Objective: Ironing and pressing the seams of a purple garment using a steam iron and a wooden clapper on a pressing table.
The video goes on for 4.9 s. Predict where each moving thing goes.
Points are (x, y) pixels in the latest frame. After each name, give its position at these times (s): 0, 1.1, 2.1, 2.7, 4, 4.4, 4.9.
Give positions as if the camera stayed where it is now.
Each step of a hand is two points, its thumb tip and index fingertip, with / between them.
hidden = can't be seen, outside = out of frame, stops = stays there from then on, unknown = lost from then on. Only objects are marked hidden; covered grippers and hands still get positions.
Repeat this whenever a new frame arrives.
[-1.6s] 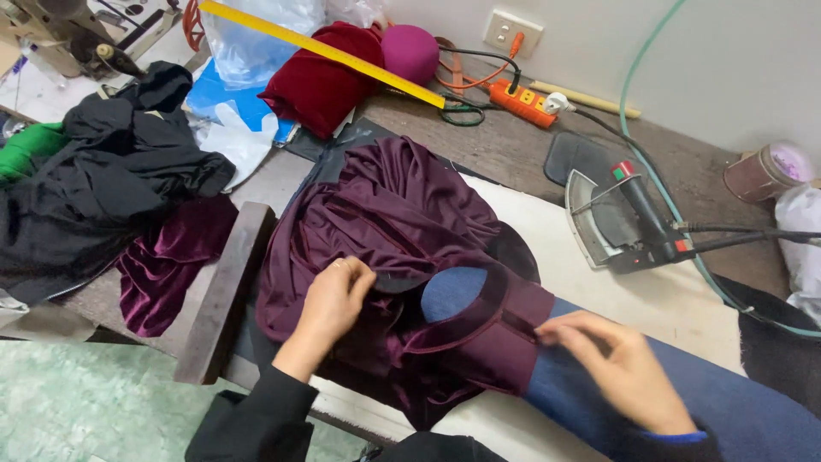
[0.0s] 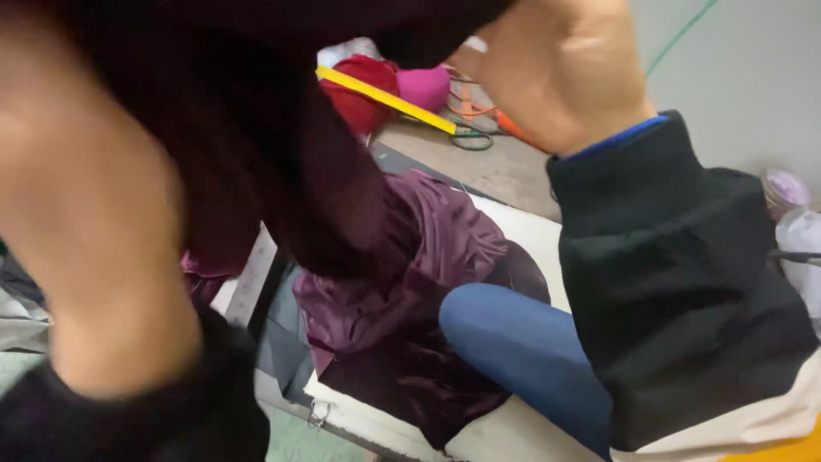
purple velvet garment: (359, 231) (407, 284) (396, 273) (415, 281) (435, 278) (436, 276) (424, 271)
right hand: outside (456, 293)/(463, 279) (497, 261)/(481, 264) (551, 286)/(537, 285) (659, 255)/(651, 253) (647, 235)/(657, 238) (613, 204)/(626, 228)

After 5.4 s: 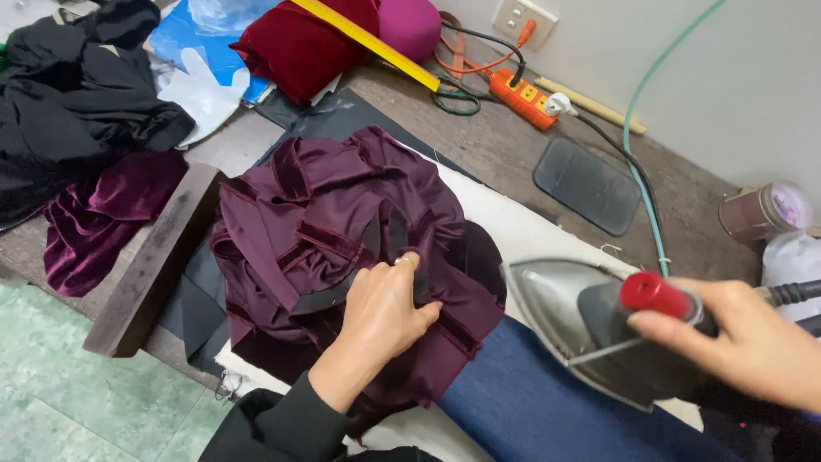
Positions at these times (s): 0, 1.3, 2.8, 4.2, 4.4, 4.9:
purple velvet garment: (353, 257) (342, 273) (332, 273) (343, 276) (326, 280) (331, 282)
steam iron: (616, 331) (628, 301) (538, 295) stops
left hand: (437, 305)/(411, 286) (343, 327)/(339, 325) (410, 298)/(391, 286) (402, 350)/(409, 306) (403, 347)/(407, 306) (364, 355)/(359, 338)
right hand: (637, 322)/(640, 328) (625, 248)/(682, 289) (415, 277)/(401, 277) (474, 258)/(441, 245) (446, 310)/(412, 296) (438, 315)/(418, 310)

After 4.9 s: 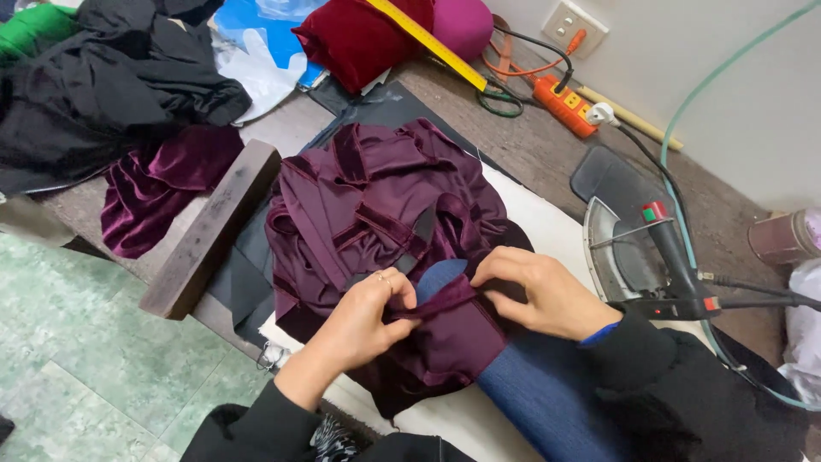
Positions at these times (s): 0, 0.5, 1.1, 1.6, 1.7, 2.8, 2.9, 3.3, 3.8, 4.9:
steam iron: (645, 266) (645, 266) (645, 266) (640, 262) (642, 260) (572, 346) (547, 337) (509, 307) (582, 358) (618, 229)
dark wooden clapper: (210, 228) (210, 228) (210, 228) (210, 228) (210, 228) (210, 228) (210, 228) (204, 225) (203, 199) (179, 209)
left hand: (412, 326)/(410, 309) (402, 328)/(408, 325) (453, 325)/(466, 286) (459, 326)/(476, 284) (460, 329)/(476, 285) (458, 355)/(468, 308) (434, 348)/(453, 309) (236, 241)/(207, 206) (226, 222)/(186, 188) (204, 217)/(160, 193)
right hand: (490, 293)/(471, 286) (486, 288)/(482, 287) (498, 296)/(484, 289) (667, 251)/(679, 250) (662, 245)/(670, 250) (577, 333)/(596, 323) (542, 323)/(572, 321) (505, 286)/(552, 296) (591, 335)/(596, 337) (633, 199)/(643, 214)

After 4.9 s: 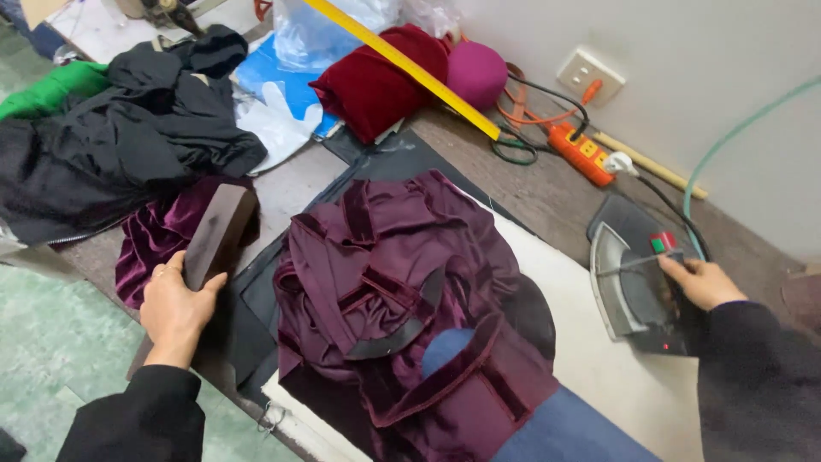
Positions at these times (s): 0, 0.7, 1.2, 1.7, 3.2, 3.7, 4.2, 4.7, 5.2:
purple velvet garment: (410, 314) (406, 321) (409, 326) (413, 320) hidden (452, 416) (457, 385) outside outside
dark wooden clapper: (199, 272) (237, 277) stops
blue padded sleeve board: (584, 434) (584, 434) (584, 434) (584, 434) (580, 402) (556, 356) stops
left hand: (223, 274)/(183, 251) (475, 346)/(459, 341) (466, 354)/(445, 323) (466, 362)/(454, 361) unknown
right hand: (660, 261)/(671, 276) outside outside outside outside outside outside outside outside

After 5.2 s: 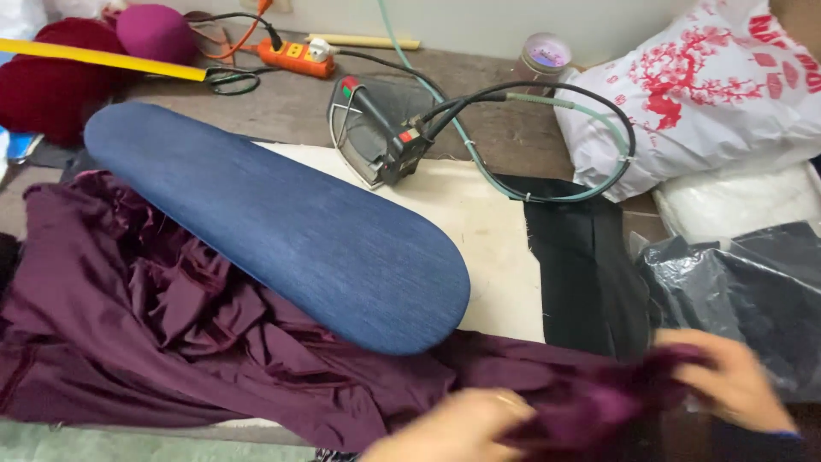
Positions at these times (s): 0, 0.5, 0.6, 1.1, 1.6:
purple velvet garment: (269, 340) (240, 326) (234, 321) (249, 311) (252, 312)
left hand: (519, 440)/(554, 428) (292, 331)/(305, 323) (293, 321)/(305, 319) (326, 337)/(323, 337) (324, 338)/(325, 336)
right hand: (672, 371)/(659, 340) (465, 292)/(459, 285) (472, 284)/(463, 282) (482, 266)/(476, 270) (447, 228)/(449, 226)

